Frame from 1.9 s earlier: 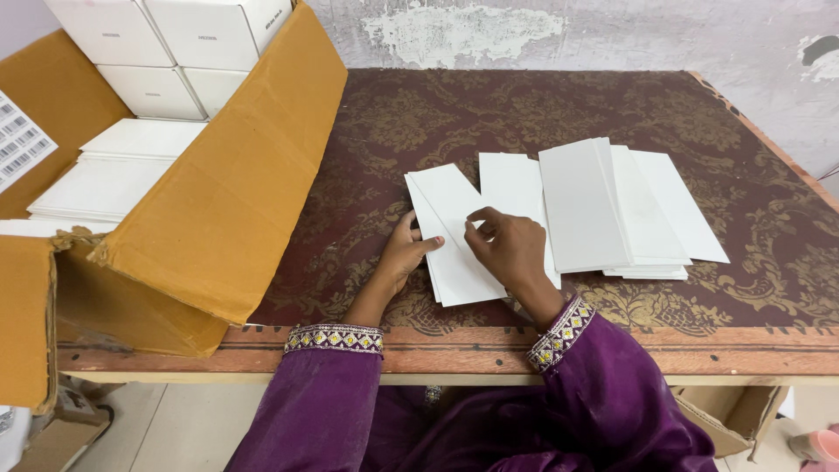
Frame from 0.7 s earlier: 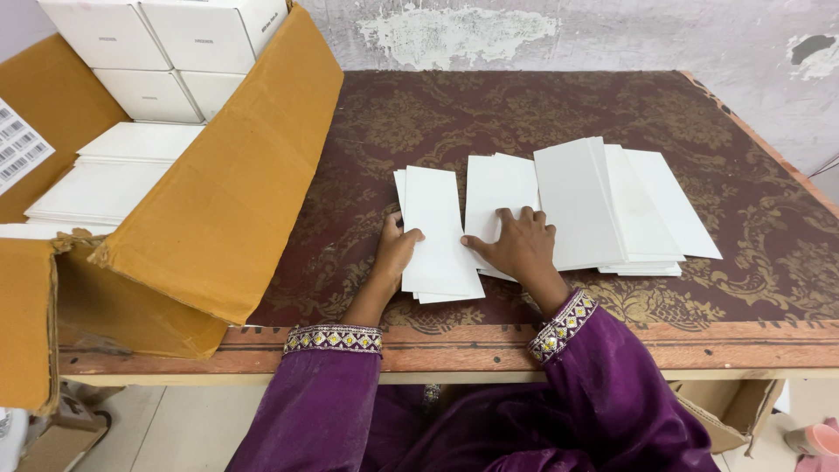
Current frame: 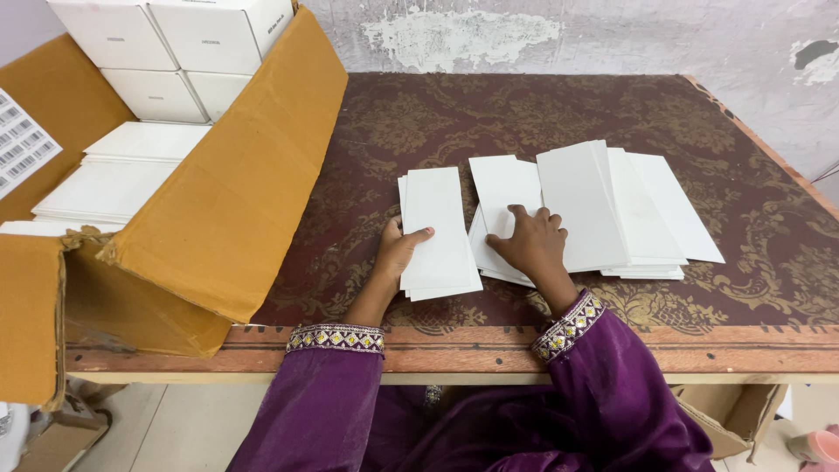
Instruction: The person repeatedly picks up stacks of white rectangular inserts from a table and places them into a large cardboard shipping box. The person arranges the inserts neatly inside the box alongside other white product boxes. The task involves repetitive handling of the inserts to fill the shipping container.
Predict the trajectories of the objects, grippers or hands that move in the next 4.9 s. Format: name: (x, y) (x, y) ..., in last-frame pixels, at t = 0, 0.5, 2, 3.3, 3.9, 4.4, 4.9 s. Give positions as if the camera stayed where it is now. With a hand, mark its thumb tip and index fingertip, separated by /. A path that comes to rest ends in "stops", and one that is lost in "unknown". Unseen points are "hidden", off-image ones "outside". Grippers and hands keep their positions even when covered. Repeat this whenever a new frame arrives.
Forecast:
left hand: (432, 231)/(413, 218) (439, 229)/(426, 222) (445, 242)/(421, 215) (443, 241)/(421, 216) (442, 240)/(419, 212) (449, 240)/(419, 215) (449, 244)/(423, 216)
right hand: (488, 242)/(514, 211) (476, 232)/(499, 205) (528, 225)/(571, 195) (503, 236)/(530, 202) (482, 225)/(484, 209) (466, 243)/(475, 228) (531, 226)/(577, 204)

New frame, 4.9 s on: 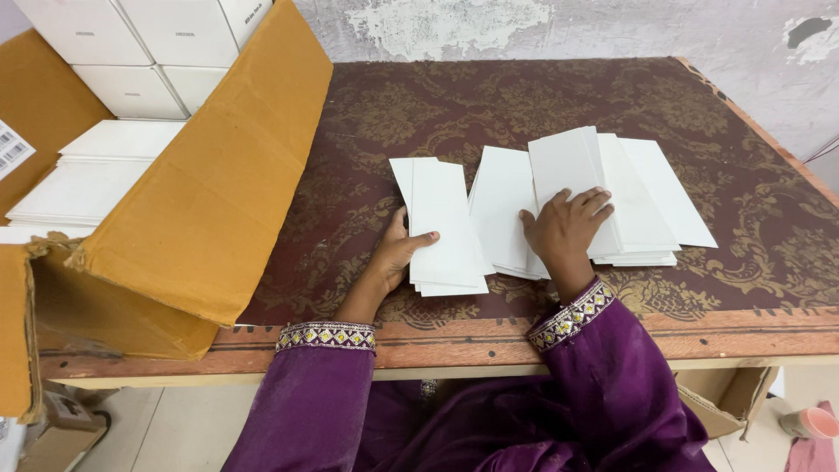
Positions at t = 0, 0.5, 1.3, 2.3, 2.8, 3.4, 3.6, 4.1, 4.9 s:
stack of white inserts: (440, 227) (440, 227) (441, 227) (449, 230) (418, 175) (438, 177) (441, 196) (426, 175) (80, 63)
left hand: (439, 235)/(413, 208) (438, 235)/(414, 207) (438, 235)/(413, 207) (443, 234)/(415, 210) (423, 218)/(398, 179) (429, 246)/(406, 216) (433, 261)/(406, 228) (415, 260)/(398, 229) (18, 112)/outside
right hand: (523, 215)/(569, 190) (523, 215)/(564, 184) (531, 221)/(578, 172) (461, 242)/(474, 222) (448, 222)/(451, 202) (441, 245)/(457, 200) (442, 254)/(461, 208) (432, 250)/(453, 201) (128, 65)/(120, 59)

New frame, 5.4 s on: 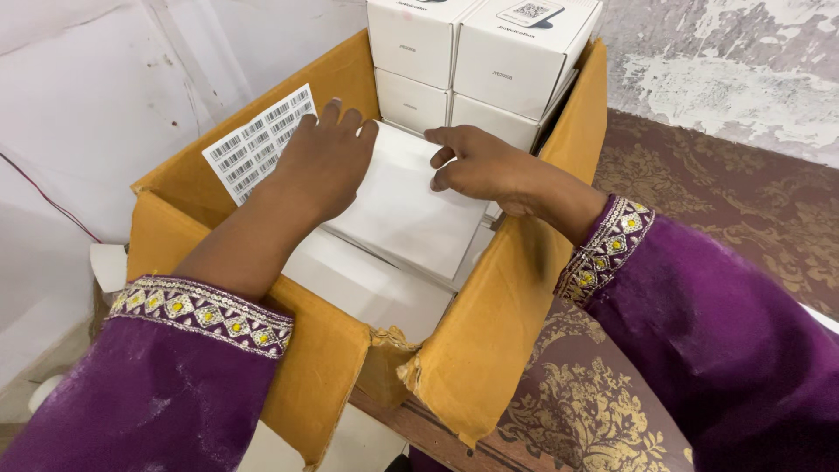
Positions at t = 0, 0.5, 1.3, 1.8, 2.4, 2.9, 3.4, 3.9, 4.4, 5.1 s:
stack of white inserts: (393, 197) (416, 233) (374, 268) stops
stack of white inserts: hidden hidden hidden hidden (786, 420) (773, 408) (792, 426) (812, 426) (690, 386) (682, 390)
left hand: (341, 168)/(361, 127) (387, 224)/(389, 192) (724, 447)/(734, 414) (693, 390)/(704, 373) (694, 394)/(693, 378) (695, 395)/(695, 383) (696, 398)/(697, 385) (712, 404)/(697, 381) (682, 391)/(668, 359) (679, 391)/(658, 348)
right hand: (438, 184)/(431, 145) (475, 175)/(460, 171) (734, 420)/(718, 401) (801, 442)/outside (715, 441)/(777, 408) (719, 437)/(806, 399) (750, 455)/outside (812, 465)/outside (742, 442)/(825, 418) (771, 458)/outside

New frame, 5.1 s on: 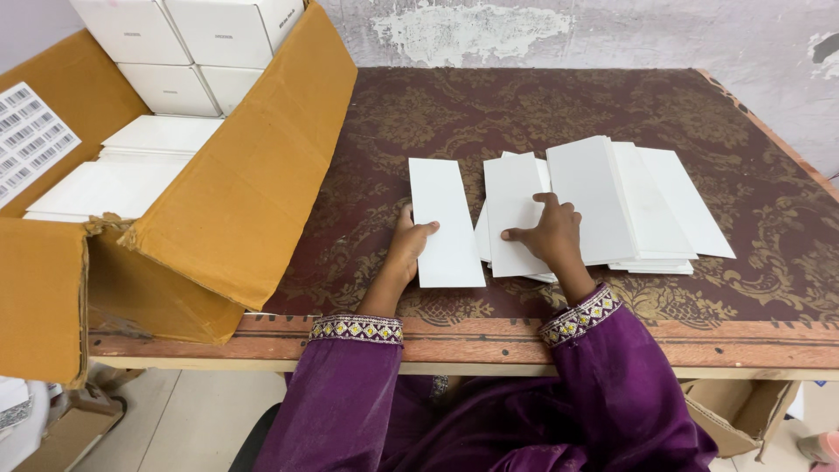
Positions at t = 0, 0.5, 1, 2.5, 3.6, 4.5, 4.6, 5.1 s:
stack of white inserts: (444, 223) (440, 222) (452, 224) (460, 225) (473, 225) stops
left hand: (437, 222)/(424, 203) (448, 216)/(413, 200) (452, 228)/(429, 205) (458, 229)/(439, 207) (469, 227)/(445, 210) (464, 237)/(444, 211) stops
right hand: (501, 238)/(540, 198) (518, 215)/(519, 191) (539, 222)/(584, 197) (636, 207)/(646, 212) (548, 212)/(542, 199) (602, 221)/(645, 210) (611, 216)/(650, 202) (586, 204)/(591, 188)

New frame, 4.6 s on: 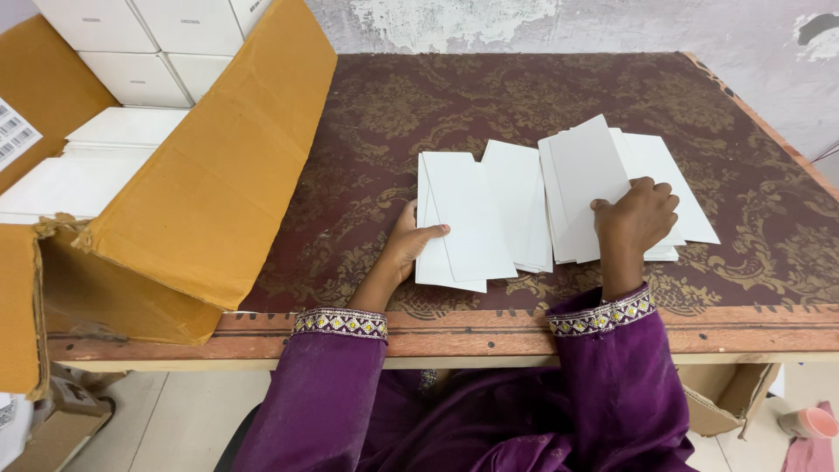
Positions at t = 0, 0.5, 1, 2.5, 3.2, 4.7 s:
stack of white inserts: (459, 219) (458, 221) (464, 231) (456, 230) (464, 230) (428, 196)
left hand: (448, 229)/(430, 203) (448, 228)/(427, 204) (450, 224)/(431, 203) (447, 225)/(428, 208) (451, 227)/(431, 209) (436, 255)/(413, 233)
right hand: (596, 205)/(635, 190) (572, 193)/(577, 176) (509, 241)/(511, 220) (614, 186)/(633, 183) (509, 224)/(522, 218) (445, 244)/(453, 201)

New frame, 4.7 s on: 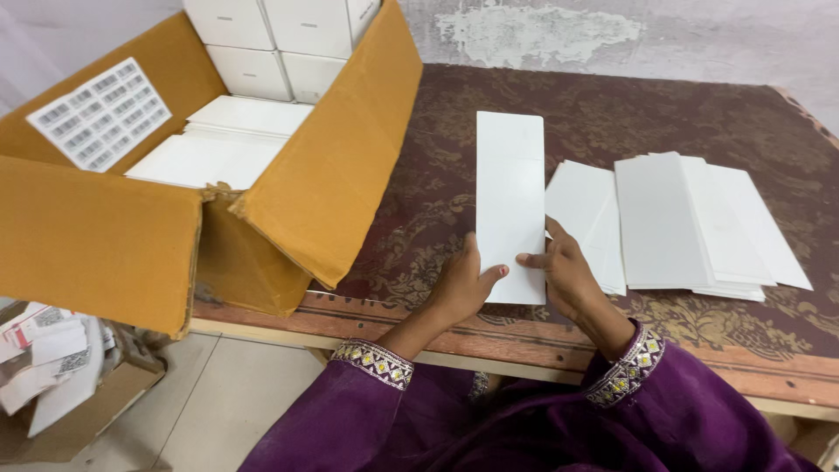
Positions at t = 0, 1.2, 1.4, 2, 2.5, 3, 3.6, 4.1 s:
stack of white inserts: (510, 207) (210, 104) (221, 141) stops
left hand: (508, 265)/(485, 241) (179, 125)/(195, 74) (179, 138)/(184, 104) (223, 166)/(223, 135) (352, 135)/(346, 105) (547, 238)/(545, 219) (548, 254)/(538, 226) (544, 233)/(540, 217)
right hand: (518, 256)/(527, 215) (248, 101)/(236, 85) (256, 99)/(229, 76) (260, 72)/(264, 76) (464, 211)/(456, 202) (629, 236)/(655, 219) (655, 252)/(708, 242) (683, 235)/(717, 229)

